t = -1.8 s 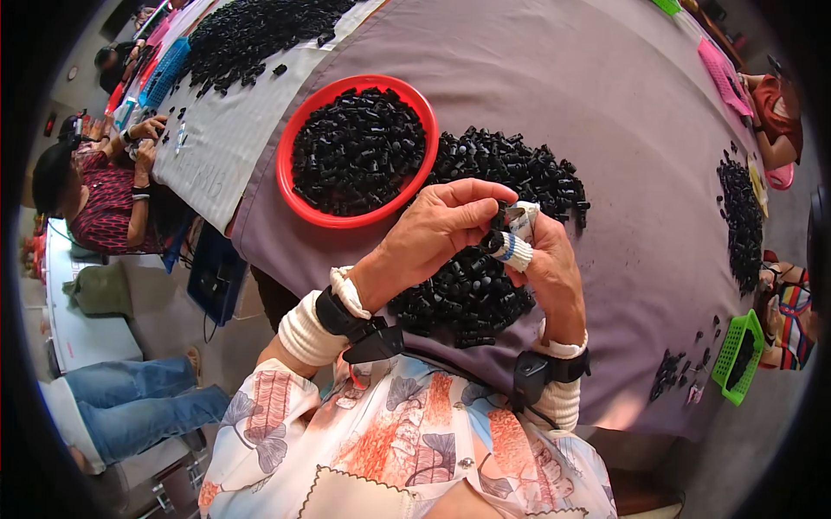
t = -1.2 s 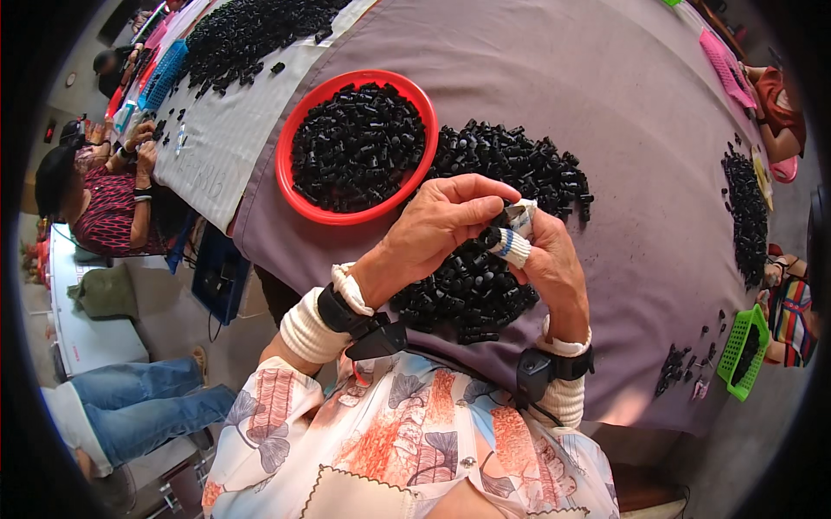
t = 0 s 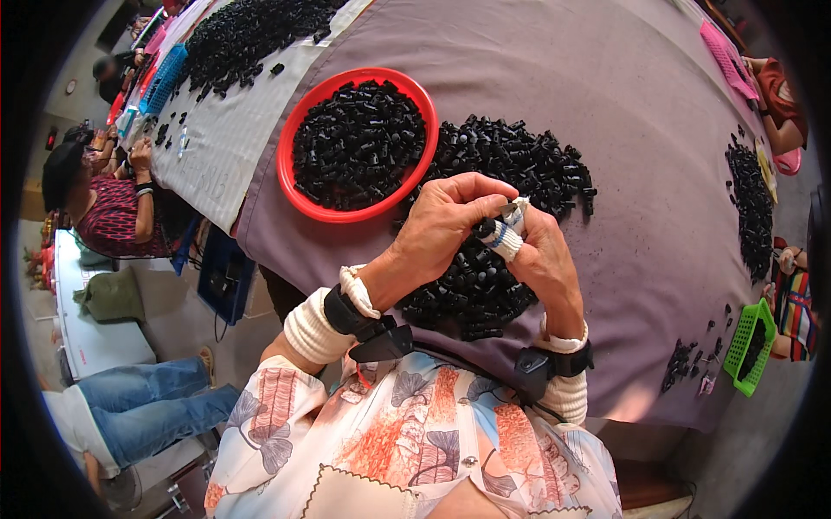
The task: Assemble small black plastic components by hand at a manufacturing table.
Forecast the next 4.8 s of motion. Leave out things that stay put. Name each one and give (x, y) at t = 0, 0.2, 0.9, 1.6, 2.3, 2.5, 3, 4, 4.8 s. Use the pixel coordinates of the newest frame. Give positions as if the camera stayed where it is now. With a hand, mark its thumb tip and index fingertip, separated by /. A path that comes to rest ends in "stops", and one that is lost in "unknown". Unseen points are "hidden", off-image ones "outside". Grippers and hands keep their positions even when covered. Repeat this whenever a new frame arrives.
small metal trimming blade: (510, 209) (519, 203) (516, 206) (524, 205) (532, 202) (529, 203) (528, 204) (576, 198) (554, 203)
left hand: (499, 197)/(513, 192) (494, 186)/(513, 181) (498, 190)/(516, 187) (491, 187)/(513, 182) (487, 178)/(505, 183) (487, 182)/(505, 185) (489, 193)/(509, 183) (360, 134)/(361, 121) (503, 213)/(500, 202)
right hand: (485, 232)/(499, 233) (490, 229)/(505, 228) (487, 234)/(503, 228) (497, 225)/(509, 219) (506, 218)/(514, 215) (505, 219)/(512, 215) (501, 223)/(513, 213) (557, 209)/(565, 210) (535, 217)/(540, 215)

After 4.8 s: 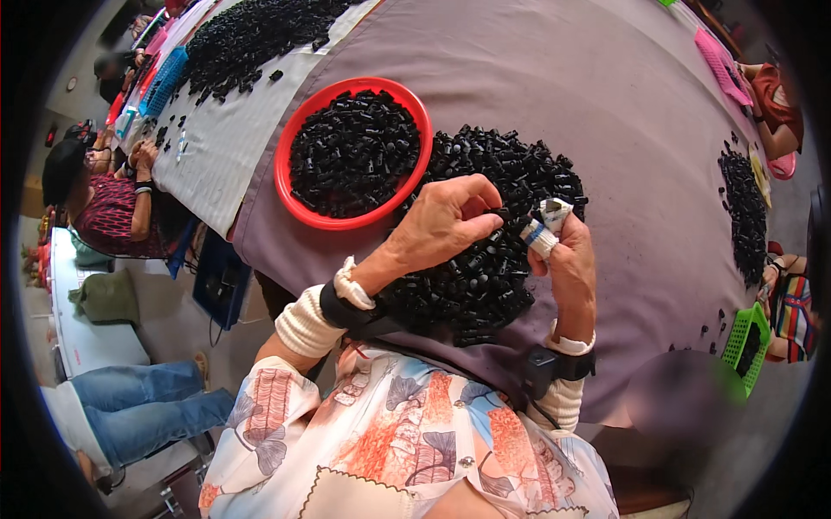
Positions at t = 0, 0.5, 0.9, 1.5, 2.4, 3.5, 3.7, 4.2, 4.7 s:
small metal trimming blade: (545, 211) (535, 212) (527, 211) (506, 214) (518, 211) (509, 218) stops
left hand: (494, 222)/(492, 211) (491, 226)/(494, 210) (488, 206)/(497, 194) (471, 197)/(491, 187) (478, 195)/(498, 193) (481, 199)/(500, 201) stops
right hand: (526, 225)/(531, 224) (513, 229)/(514, 217) (505, 229)/(510, 221) (476, 242)/(491, 232) (496, 231)/(500, 224) (483, 240)/(496, 238) stops

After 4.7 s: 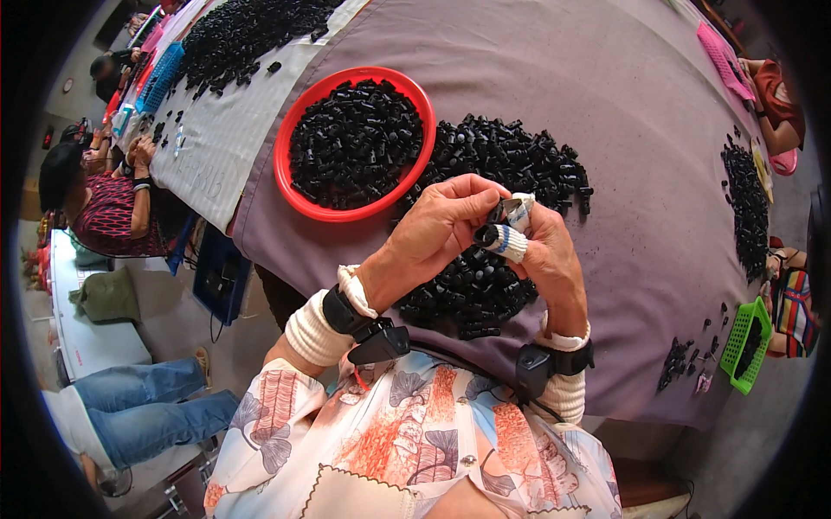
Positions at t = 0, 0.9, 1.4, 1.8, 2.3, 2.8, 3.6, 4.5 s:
left hand: (487, 187)/(504, 192) (494, 191)/(506, 194) (484, 184)/(502, 189) (486, 188)/(502, 190) (482, 182)/(501, 184) (498, 200)/(508, 194) (486, 189)/(505, 187) (476, 180)/(495, 181)

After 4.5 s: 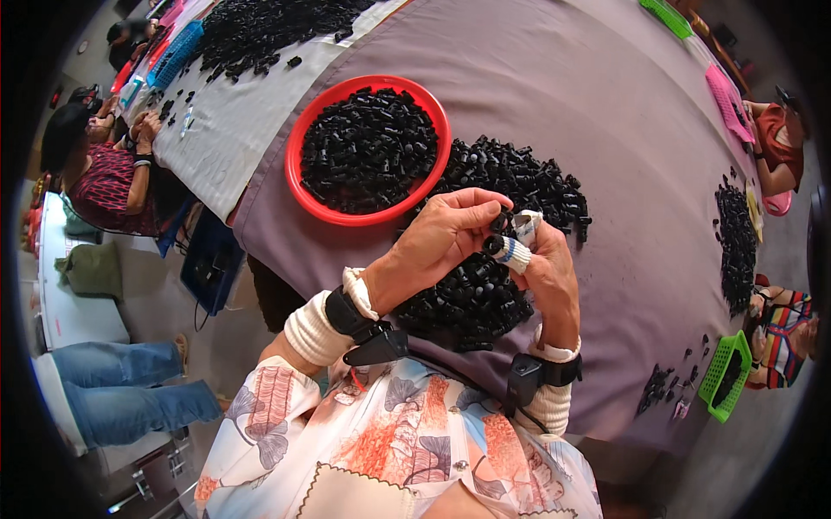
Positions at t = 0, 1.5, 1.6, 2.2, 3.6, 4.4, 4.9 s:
small metal trimming blade: (519, 222) (568, 227) (568, 226) (554, 227) (529, 221) (514, 226) (513, 230)
left hand: (489, 200)/(506, 203) (499, 237)/(482, 222) (499, 240)/(483, 224) (505, 223)/(507, 216) (493, 210)/(511, 199) (496, 216)/(512, 207) (500, 222)/(514, 211)
right hand: (492, 240)/(504, 243) (551, 238)/(554, 241) (550, 237)/(553, 240) (536, 241)/(540, 243) (498, 248)/(507, 236) (490, 252)/(503, 241) (491, 252)/(499, 251)

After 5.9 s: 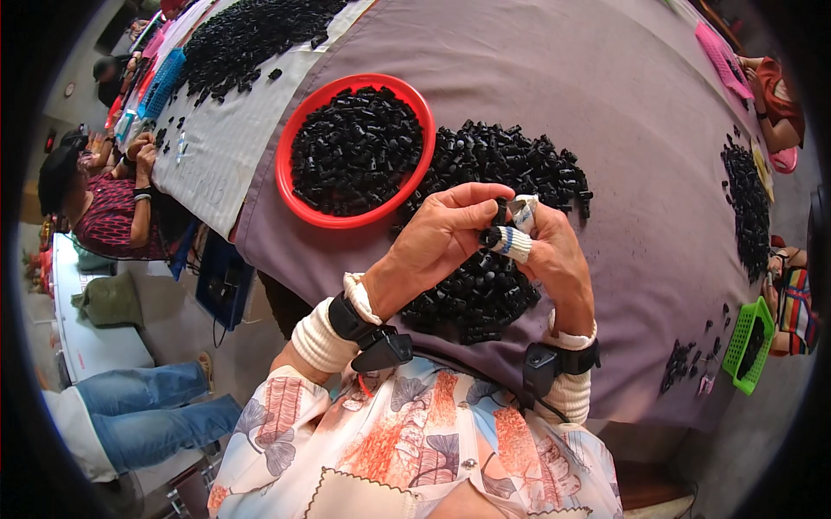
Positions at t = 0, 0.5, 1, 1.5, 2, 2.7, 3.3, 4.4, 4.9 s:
left hand: (488, 200)/(507, 190) (490, 203)/(506, 192) (490, 202)/(505, 187) (486, 197)/(504, 187) (489, 200)/(505, 188) (485, 196)/(505, 187) (485, 200)/(501, 192) (493, 216)/(513, 194) (484, 206)/(507, 192)

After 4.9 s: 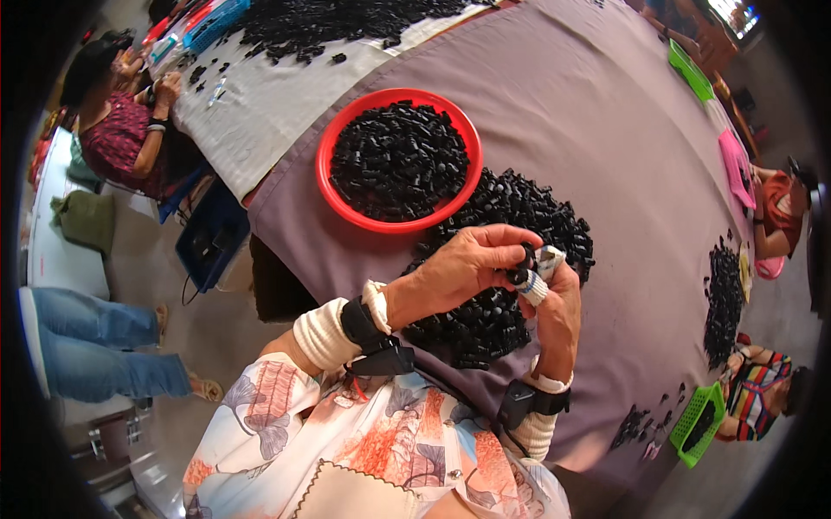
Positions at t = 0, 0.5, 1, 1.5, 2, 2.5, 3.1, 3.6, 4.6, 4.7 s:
small metal trimming blade: (541, 258) (532, 255) (524, 259) (571, 261) (554, 268) (551, 253) (540, 249) (531, 250) (525, 259) (527, 259)
handful of small black plastic parts: hidden hidden hidden hidden (482, 267) (513, 239) (514, 244) (515, 249) (518, 261) (519, 260)
left hand: (519, 249)/(537, 241) (511, 243)/(529, 235) (510, 247)/(526, 242) (426, 149)/(426, 133) (478, 272)/(485, 264) (502, 229)/(519, 228) (505, 232)/(522, 230) (504, 236)/(521, 234) (517, 243)/(532, 247) (519, 243)/(534, 247)
right hand: (513, 271)/(527, 271) (501, 276)/(515, 270) (498, 281)/(510, 274) (559, 271)/(554, 274) (539, 272)/(537, 273) (531, 260)/(531, 259) (513, 265)/(521, 260) (508, 269)/(513, 260) (503, 279)/(515, 276) (504, 278)/(517, 275)

